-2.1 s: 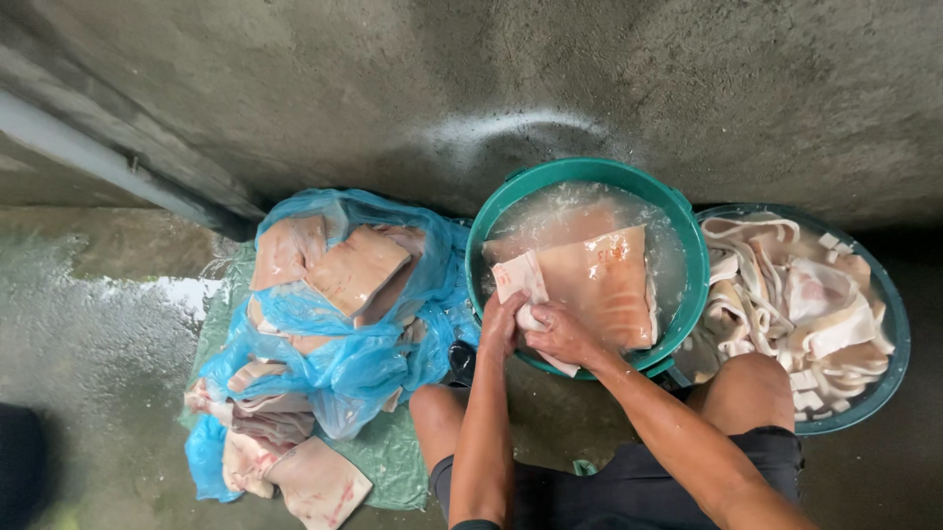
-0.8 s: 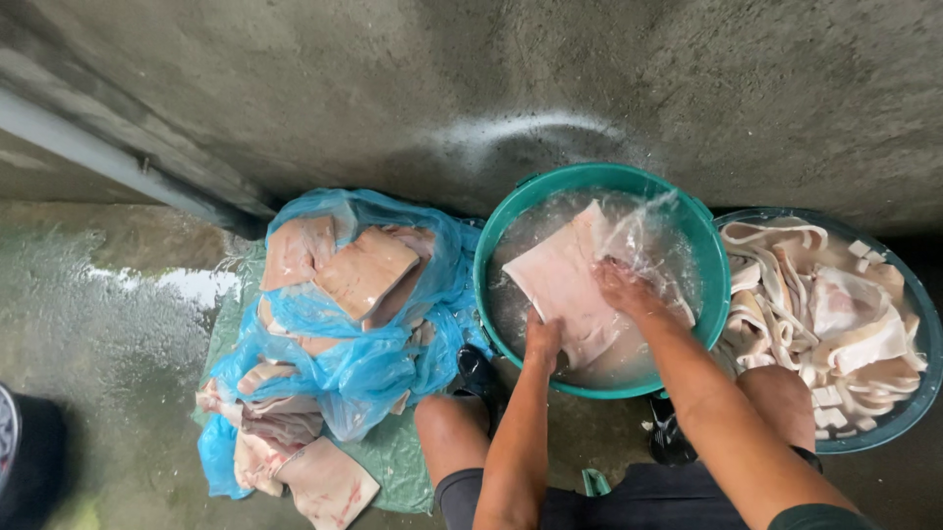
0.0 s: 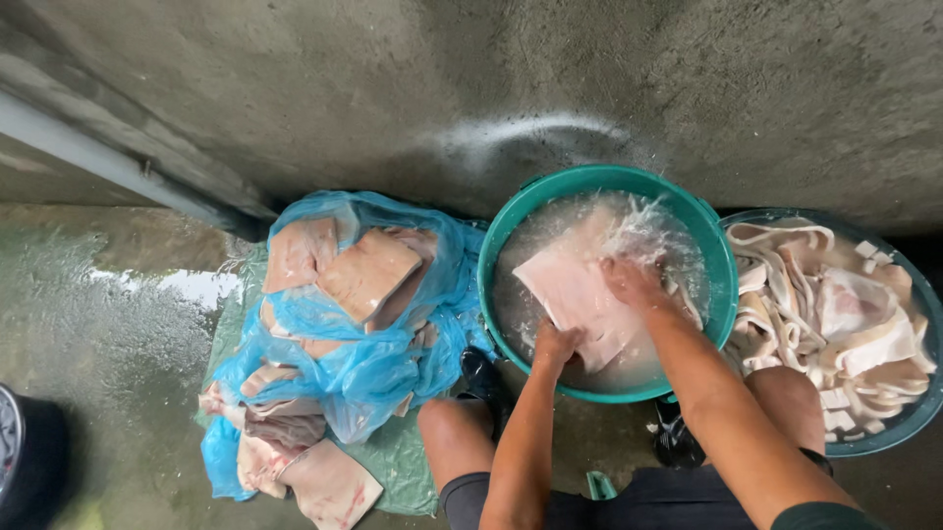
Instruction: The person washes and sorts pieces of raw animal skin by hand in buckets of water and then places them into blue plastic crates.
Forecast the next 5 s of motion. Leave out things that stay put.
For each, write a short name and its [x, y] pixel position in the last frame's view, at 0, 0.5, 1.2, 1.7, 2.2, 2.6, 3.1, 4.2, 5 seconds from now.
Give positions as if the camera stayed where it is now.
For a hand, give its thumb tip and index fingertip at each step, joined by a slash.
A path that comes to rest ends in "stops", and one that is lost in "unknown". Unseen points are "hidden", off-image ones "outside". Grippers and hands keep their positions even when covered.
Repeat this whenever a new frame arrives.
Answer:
pale pink skin slab: [578, 299] [587, 278] [503, 304] [493, 316] [488, 306] stops
tan skin slab with red stamp: [658, 324] [658, 324] [658, 324] [658, 324] [631, 297] [614, 294] [593, 286] [633, 283] [592, 288]
left hand: [580, 327]/[571, 312] [573, 310]/[557, 296] [460, 325]/[442, 305] [477, 338]/[447, 317] [535, 327]/[489, 294] [533, 328]/[490, 294] [532, 338]/[493, 302] stops
right hand: [597, 269]/[601, 251] [612, 277]/[641, 247] [559, 303]/[567, 274] [542, 312]/[537, 292] [625, 287]/[659, 250] [620, 268]/[659, 244] [552, 292]/[561, 253] [649, 264]/[659, 257] [585, 301]/[581, 269]

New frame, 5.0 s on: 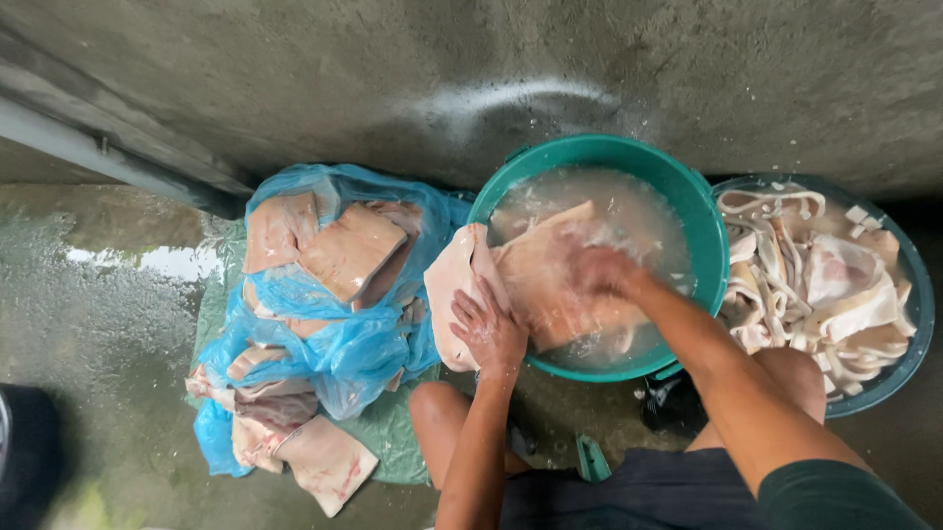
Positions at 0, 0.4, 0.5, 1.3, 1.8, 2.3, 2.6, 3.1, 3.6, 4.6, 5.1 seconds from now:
pale pink skin slab: [463, 287] [463, 291] [462, 292] [466, 291] [480, 285] [490, 290] [486, 289] [472, 304] [495, 230] [501, 271] [501, 271]
tan skin slab with red stamp: [563, 280] [568, 283] [566, 279] [580, 272] [589, 265] [596, 261] [593, 255] [599, 201] [617, 238] [614, 276] [605, 263]
left hand: [513, 314]/[475, 279] [512, 315]/[475, 280] [512, 315]/[475, 280] [526, 329]/[524, 303] [498, 296]/[442, 282] [471, 294]/[467, 295] [498, 308]/[468, 297] [466, 304]/[471, 303] [513, 269]/[495, 269] [585, 306]/[583, 299] [571, 280]/[582, 277]
right hand: [571, 275]/[567, 242] [571, 239]/[576, 219] [573, 233]/[576, 213] [556, 280]/[556, 247] [553, 272]/[557, 241] [580, 314]/[554, 289] [592, 291]/[584, 282] [617, 250]/[605, 230] [628, 292]/[614, 281] [583, 283]/[574, 250] [608, 265]/[602, 237]

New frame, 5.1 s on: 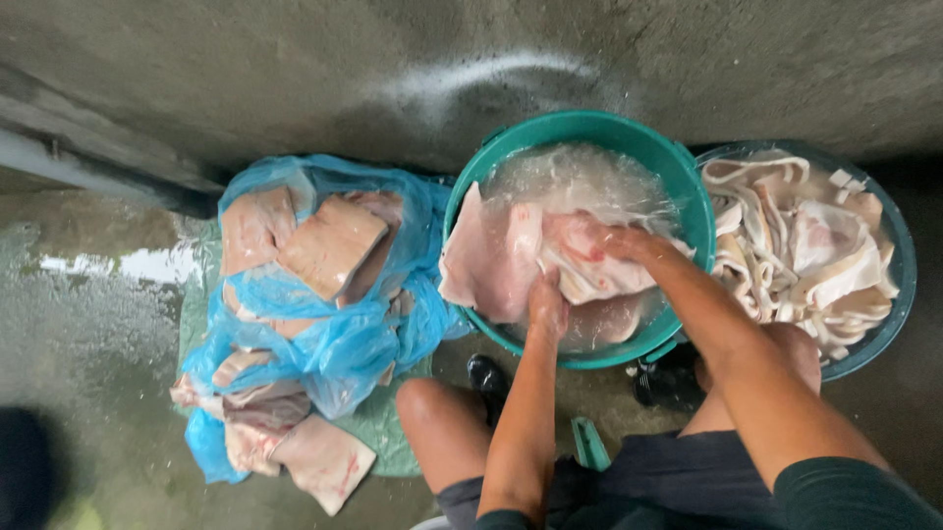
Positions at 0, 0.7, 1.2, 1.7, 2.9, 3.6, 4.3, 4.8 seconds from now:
tan skin slab with red stamp: [586, 253] [587, 250] [562, 233] [534, 199] [539, 250] [542, 243] stops
thin pinkish skin piece: hidden hidden hidden hidden hidden [613, 262] [592, 260] [631, 266]
left hand: [553, 273]/[564, 269] [567, 280]/[564, 276] [556, 243]/[554, 226] [520, 292]/[525, 282] [570, 327]/[566, 310] [579, 328]/[552, 292] [594, 310]/[578, 290] [608, 309]/[603, 304]
right hand: [590, 255]/[582, 226] [602, 267]/[591, 243] [602, 246]/[599, 217] [583, 183]/[581, 180] [614, 279]/[627, 274] [609, 240]/[611, 238] [559, 268]/[555, 269] [621, 291]/[638, 278]

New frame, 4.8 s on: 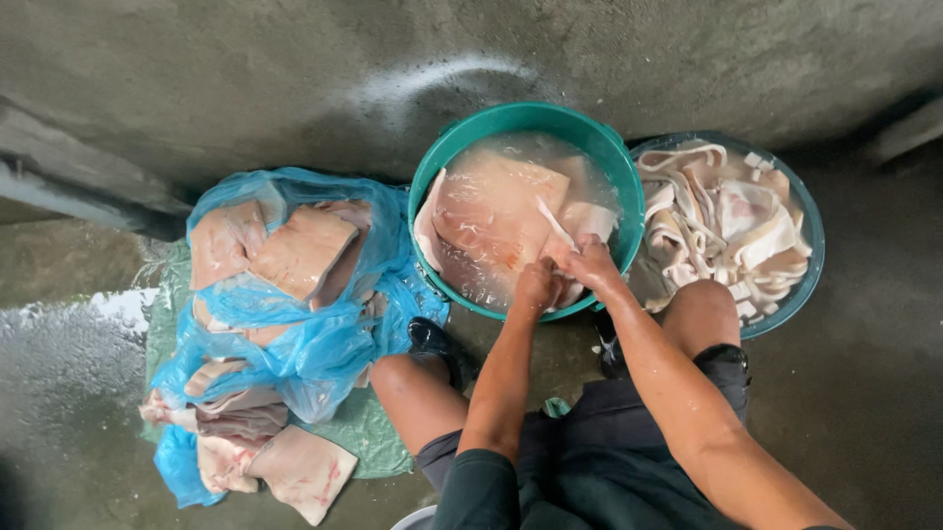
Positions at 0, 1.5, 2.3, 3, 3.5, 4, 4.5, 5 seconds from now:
pale pink skin slab: [433, 225] [433, 225] [433, 225] [433, 225] [433, 225] [433, 225] [406, 204] [402, 217]
thin pinkish skin piece: [575, 236] [458, 217] [489, 206] [486, 219] hidden hidden hidden hidden
tan skin slab: hidden [543, 228] [561, 204] [570, 184] [521, 222] [495, 225] [493, 238] [502, 244]
left hand: [557, 276]/[553, 273] [406, 197]/[418, 189] [515, 275]/[515, 247] [516, 250]/[519, 258] [499, 248]/[498, 252] [477, 251]/[465, 250] [471, 257]/[452, 250] [429, 263]/[418, 252]
right hand: [568, 259]/[582, 247] [587, 218]/[588, 207] [563, 219]/[578, 218] [586, 186]/[587, 192] [554, 225]/[579, 202] [501, 225]/[505, 202] [495, 207]/[490, 183] [520, 220]/[522, 203]

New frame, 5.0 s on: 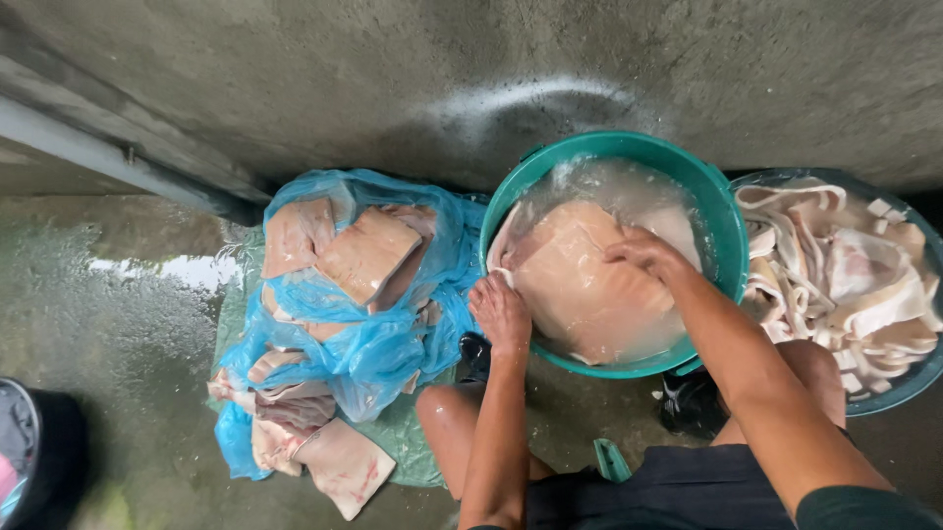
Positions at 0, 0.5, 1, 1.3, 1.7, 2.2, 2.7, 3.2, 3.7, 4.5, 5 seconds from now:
pale pink skin slab: [501, 250] [533, 242] [614, 272] [620, 273] [622, 218] [604, 274] [609, 274] [604, 280] [613, 220] [610, 302] [609, 310]
tan skin slab: [586, 280] [614, 276] [585, 217] [585, 217] [585, 217] hidden hidden hidden hidden hidden hidden
left hand: [508, 288]/[499, 276] [554, 232]/[548, 220] [650, 348]/[621, 313] [625, 336]/[594, 292] [565, 297]/[530, 275] [581, 275]/[537, 263] [585, 271]/[544, 274] [579, 279]/[561, 289] [576, 249]/[567, 228] [574, 307]/[567, 291] [536, 288]/[550, 285]
right hand: [607, 255]/[609, 237] [648, 262]/[654, 255] [656, 261]/[693, 245] [654, 276]/[650, 256] [633, 280]/[618, 257] [639, 280]/[670, 279] [642, 274]/[645, 273] [645, 273]/[651, 267] [667, 231]/[669, 188] [659, 312]/[664, 283] [660, 305]/[660, 286]

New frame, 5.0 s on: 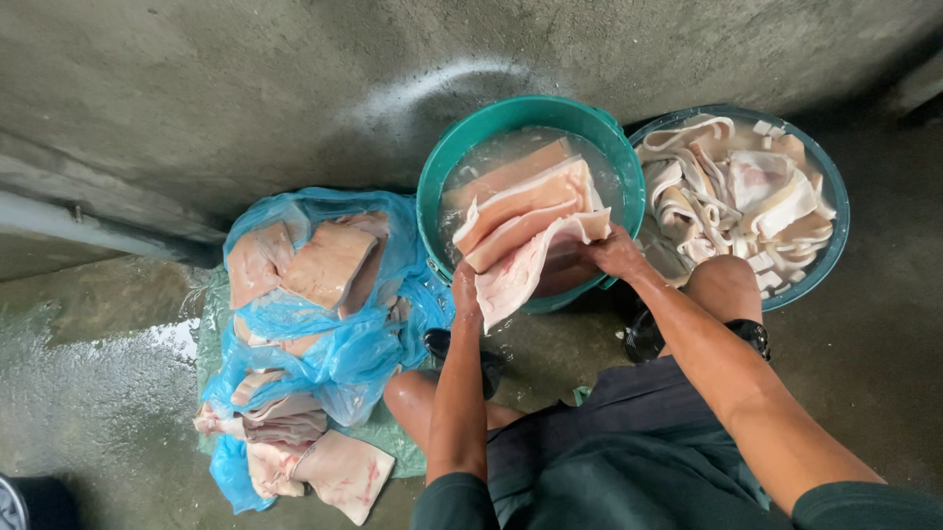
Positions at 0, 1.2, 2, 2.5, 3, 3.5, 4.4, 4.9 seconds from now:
pale pink skin slab: [533, 262] [539, 242] [654, 189] outside outside outside outside outside
left hand: [466, 257]/[481, 253] [462, 206]/[478, 199] [623, 125]/[625, 124] outside outside outside outside outside
right hand: [575, 247]/[573, 231] [590, 210]/[581, 193] [731, 215]/[729, 216] outside unknown

